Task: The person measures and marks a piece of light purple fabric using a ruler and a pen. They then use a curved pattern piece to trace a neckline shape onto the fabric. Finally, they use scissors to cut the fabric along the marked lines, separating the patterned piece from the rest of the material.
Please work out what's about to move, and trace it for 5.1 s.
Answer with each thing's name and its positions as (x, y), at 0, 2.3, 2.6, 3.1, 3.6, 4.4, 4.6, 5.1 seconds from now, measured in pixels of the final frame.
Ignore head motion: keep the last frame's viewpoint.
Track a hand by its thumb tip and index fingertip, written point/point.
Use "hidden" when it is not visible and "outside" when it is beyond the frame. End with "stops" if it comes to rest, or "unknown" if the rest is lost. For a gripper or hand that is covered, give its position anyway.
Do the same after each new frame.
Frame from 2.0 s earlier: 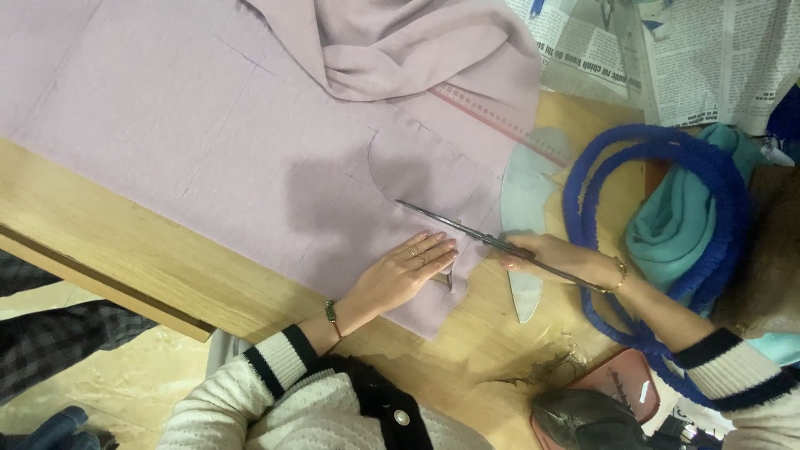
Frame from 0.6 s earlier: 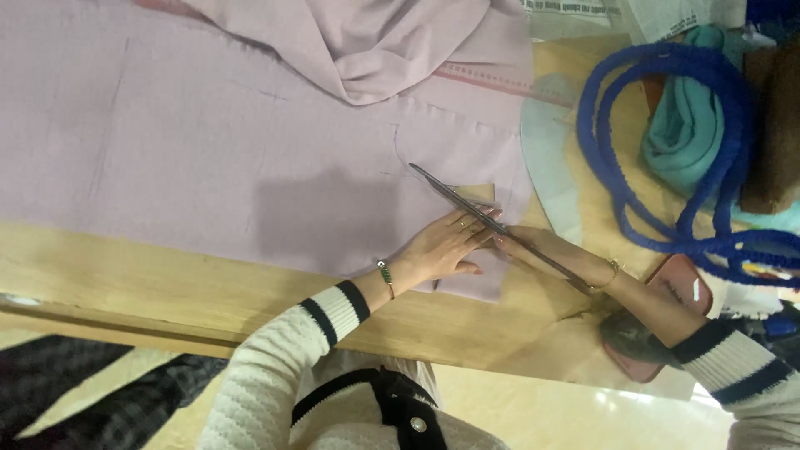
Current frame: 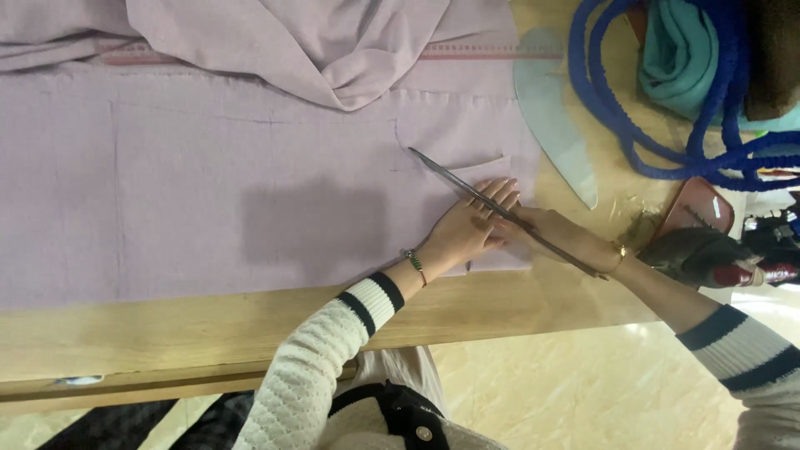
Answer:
large metal tailor's scissors: (496, 207) (434, 214) (435, 206) (475, 185) (470, 114) (450, 104) (446, 103) (419, 108)
large light purple fabric: (288, 50) (288, 50) (263, 40) outside (239, 16) stops
left hand: (506, 243)/(518, 194) (447, 283)/(460, 251) (371, 143)/(379, 124) outside (446, 209)/(428, 157) stops
right hand: (493, 220)/(502, 231) (427, 206)/(421, 242) (431, 204)/(432, 246) (486, 201)/(469, 215) (486, 127)/(465, 128) (453, 118)/(458, 122) (447, 119)/(457, 121) (430, 119)/(439, 123)

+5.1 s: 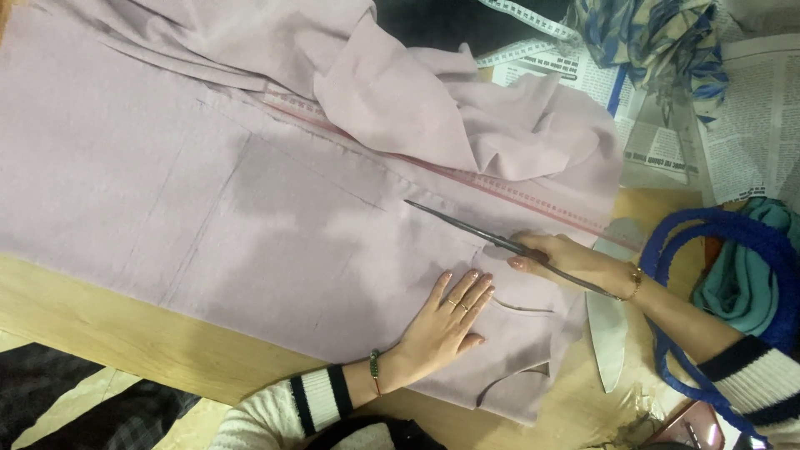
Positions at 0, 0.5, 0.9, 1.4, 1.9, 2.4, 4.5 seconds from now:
large metal tailor's scissors: (502, 243) (476, 230) (455, 223) (426, 215) (390, 203) (369, 192) (278, 381)
left hand: (484, 340)/(493, 288) (483, 340)/(492, 288) (482, 340)/(491, 288) (481, 340)/(489, 289) (481, 338)/(489, 288) (481, 340)/(489, 288) (206, 393)/(230, 376)
right hand: (510, 261)/(512, 261) (480, 248)/(499, 255) (454, 242)/(467, 246) (427, 234)/(447, 244) (391, 219)/(397, 230) (362, 209)/(353, 203) (252, 438)/(273, 390)

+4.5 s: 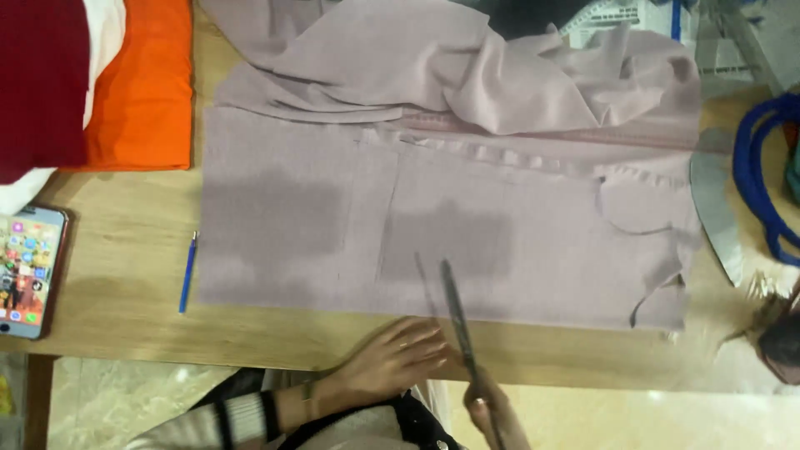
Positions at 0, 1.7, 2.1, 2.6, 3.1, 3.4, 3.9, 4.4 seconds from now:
large metal tailor's scissors: (468, 352) hidden (352, 370) (351, 366) (351, 355) (354, 350) (358, 320) (367, 273)
left hand: (428, 373)/(447, 352) (343, 341)/(353, 308) (334, 344)/(352, 308) (335, 345)/(351, 308) (334, 345)/(351, 307) (332, 343)/(349, 307) (327, 342)/(344, 313) (326, 345)/(341, 318)

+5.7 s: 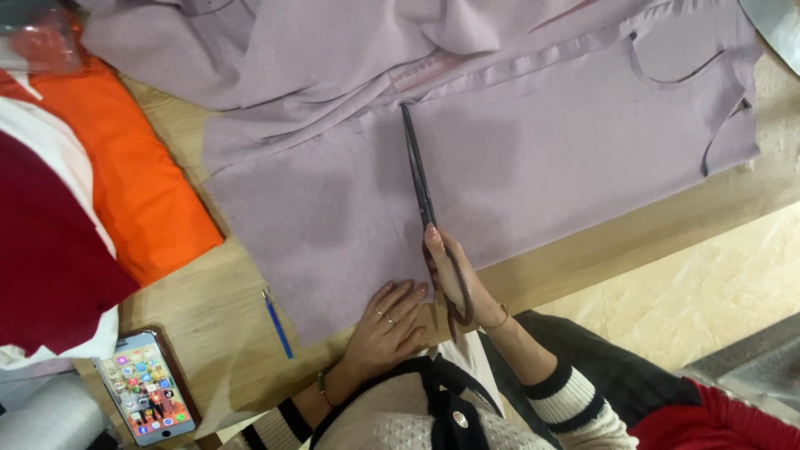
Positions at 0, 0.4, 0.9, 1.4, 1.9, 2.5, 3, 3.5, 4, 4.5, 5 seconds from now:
large metal tailor's scissors: (428, 215) (475, 242) (592, 184) (637, 175) (673, 188) (699, 104) (644, 81) (682, 97) (660, 92) (639, 97) (637, 105)
large light purple fabric: (400, 31) (418, 28) outside stops
light purple bodice pattern piece: (556, 160) (556, 160) (581, 154) (553, 183) (526, 215) (507, 214) (486, 219) stops
left hand: (425, 325)/(424, 299) (333, 243)/(265, 218) (465, 210)/(417, 182) (442, 252)/(390, 252) (587, 191)/(557, 160) (614, 133)/(608, 125) (605, 136)/(611, 131) (602, 139)/(604, 136) (602, 137)/(605, 134) (607, 138)/(608, 132) (608, 140)/(611, 133)
right hand: (430, 228)/(434, 255) (477, 265)/(469, 270) (583, 215)/(602, 194) (639, 204)/(640, 175) (678, 217)/(665, 196) (726, 131)/(701, 119) (663, 93)/(658, 101) (717, 109)/(658, 107) (687, 103)/(650, 97) (674, 112)/(649, 102) (650, 123)/(633, 112)

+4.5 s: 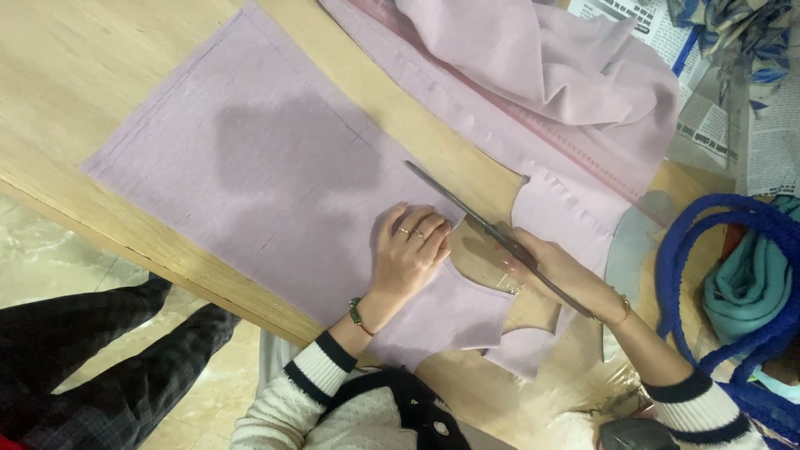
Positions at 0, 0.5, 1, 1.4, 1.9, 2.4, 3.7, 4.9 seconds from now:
large metal tailor's scissors: (495, 233) (484, 226) (457, 208) (456, 207) (432, 190) (427, 187) (386, 154) (375, 144)
left hand: (444, 229)/(449, 226) (442, 229)/(449, 226) (440, 233)/(448, 232) (439, 234)/(448, 234) (440, 239)/(446, 238) (441, 240)/(445, 240) (437, 252)/(443, 250) (435, 255)/(440, 253)
right hand: (502, 264)/(498, 248) (477, 244)/(480, 236) (451, 232)/(456, 227) (448, 221)/(457, 234) (432, 213)/(440, 221) (424, 210)/(436, 227) (378, 171)/(400, 196) (365, 154)/(387, 183)

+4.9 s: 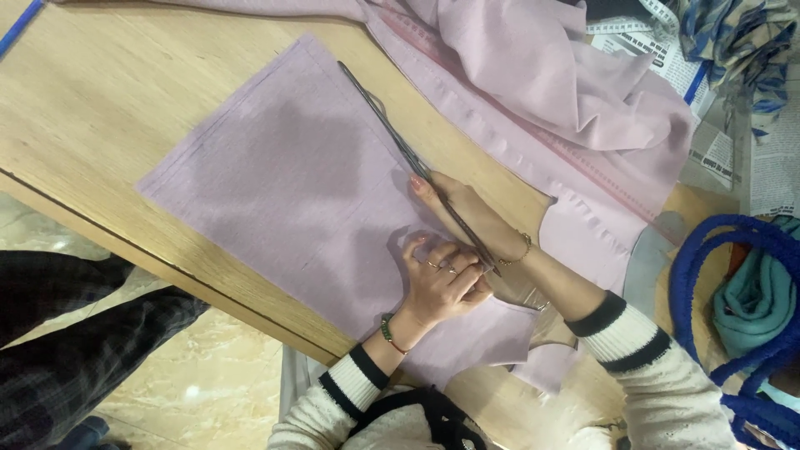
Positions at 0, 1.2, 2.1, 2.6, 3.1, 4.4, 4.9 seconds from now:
large metal tailor's scissors: (419, 166) (617, 346) (632, 367) (626, 361) (639, 364) (640, 374) (640, 374)
thin strip of light purple fabric: (382, 112) (413, 167) (397, 139) (406, 138) (410, 136) hidden hidden
left hand: (474, 274)/(481, 272) (461, 223)/(465, 215) (375, 116)/(373, 128) (393, 134)/(394, 122) (403, 111)/(394, 118) (375, 237)/(380, 195) (434, 230)/(452, 207)
right hand: (411, 177)/(426, 203) (591, 358)/(597, 362) (615, 389)/(632, 388) (604, 386)/(623, 379) (598, 380)/(630, 374) (506, 357)/(516, 342) (518, 341)/(530, 342)

